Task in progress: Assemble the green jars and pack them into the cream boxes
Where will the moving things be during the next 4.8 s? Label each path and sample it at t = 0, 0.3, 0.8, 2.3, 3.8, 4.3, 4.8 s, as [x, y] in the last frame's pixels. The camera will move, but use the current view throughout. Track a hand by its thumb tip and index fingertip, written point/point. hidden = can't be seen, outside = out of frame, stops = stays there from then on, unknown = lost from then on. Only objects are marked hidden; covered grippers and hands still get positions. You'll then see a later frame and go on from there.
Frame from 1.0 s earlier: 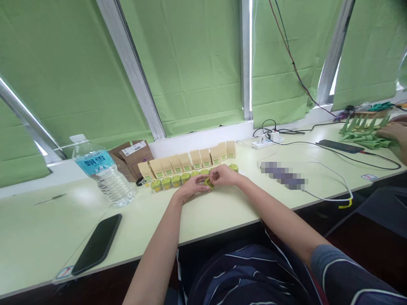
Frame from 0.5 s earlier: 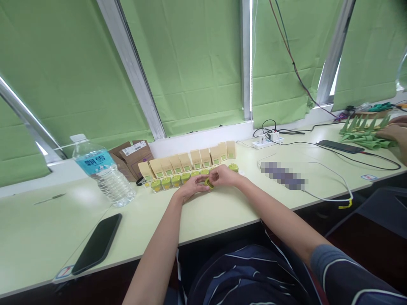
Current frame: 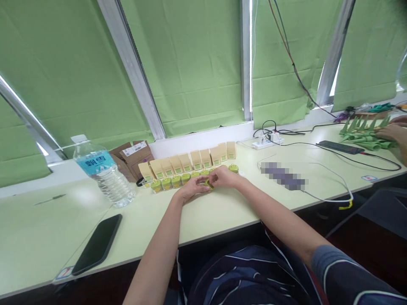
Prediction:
left hand: [209, 190]/[211, 178] [210, 189]/[212, 178] [210, 191]/[211, 180] [205, 177]/[206, 171] [210, 179]/[209, 176] [211, 178]/[207, 176] [210, 175]/[207, 173]
right hand: [214, 185]/[211, 185] [214, 185]/[211, 185] [213, 187]/[211, 188] [208, 174]/[207, 172] [211, 179]/[207, 174] [212, 178]/[207, 172] [211, 175]/[207, 171]

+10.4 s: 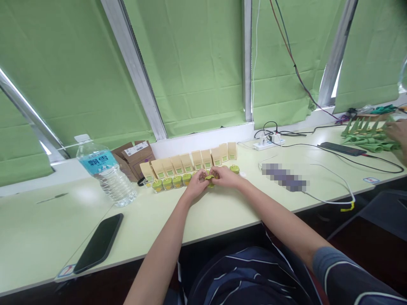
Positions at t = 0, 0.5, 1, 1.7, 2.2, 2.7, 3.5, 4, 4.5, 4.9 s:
small white jar insert: hidden hidden hidden [241, 176] [237, 179] [217, 175] [215, 166] [220, 171] [212, 170] [212, 169]
left hand: [211, 182]/[207, 177] [212, 182]/[208, 177] [210, 181]/[204, 179] [208, 183]/[210, 177] [208, 184]/[211, 178] [209, 179]/[211, 171] [209, 178]/[206, 165] [209, 179]/[208, 166] stops
right hand: [213, 181]/[211, 178] [212, 181]/[210, 177] [212, 180]/[207, 177] [234, 164]/[243, 172] [230, 179]/[240, 181] [213, 179]/[216, 177] [213, 172]/[214, 163] [222, 175]/[215, 172] [215, 176]/[213, 169] [214, 175]/[210, 168]

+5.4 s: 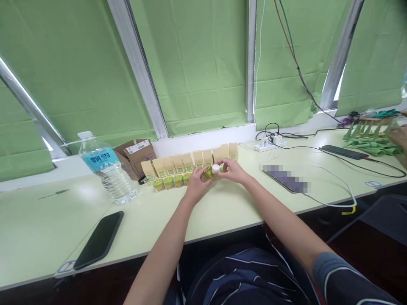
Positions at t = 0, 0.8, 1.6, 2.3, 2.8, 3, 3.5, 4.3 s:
right hand: [217, 173]/[215, 166] [216, 173]/[212, 168] [216, 172]/[213, 166] [215, 174]/[215, 170] [213, 172]/[212, 164] [212, 174]/[213, 175] [213, 177]/[212, 168] [210, 179]/[210, 171]

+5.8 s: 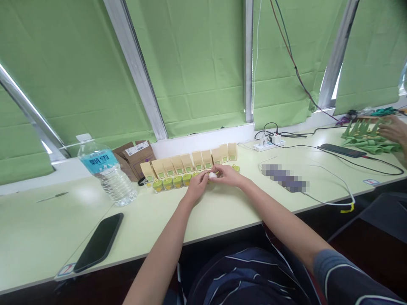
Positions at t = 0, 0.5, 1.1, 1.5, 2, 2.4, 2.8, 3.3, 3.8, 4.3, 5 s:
left hand: [208, 174]/[212, 171] [214, 178]/[213, 171] [211, 174]/[210, 167] [208, 173]/[205, 168] [213, 180]/[208, 169] [212, 181]/[208, 170] [210, 174]/[207, 169] [215, 180]/[210, 168] stops
right hand: [211, 180]/[211, 176] [211, 184]/[210, 172] [210, 174]/[208, 168] [211, 176]/[206, 169] [210, 182]/[210, 172] [211, 181]/[212, 174] [209, 180]/[210, 171] [210, 171]/[208, 169] [209, 177]/[209, 174] [210, 179]/[209, 177] [212, 177]/[210, 177]

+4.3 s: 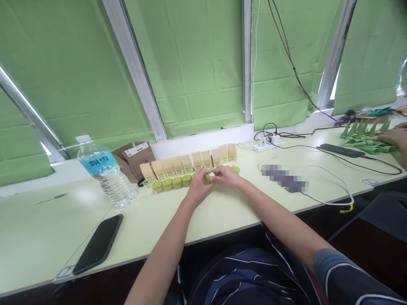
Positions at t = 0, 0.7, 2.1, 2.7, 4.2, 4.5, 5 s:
right hand: [210, 179]/[209, 177] [212, 177]/[209, 178] [209, 173]/[210, 169] [207, 176]/[206, 172] [207, 177]/[206, 175] stops

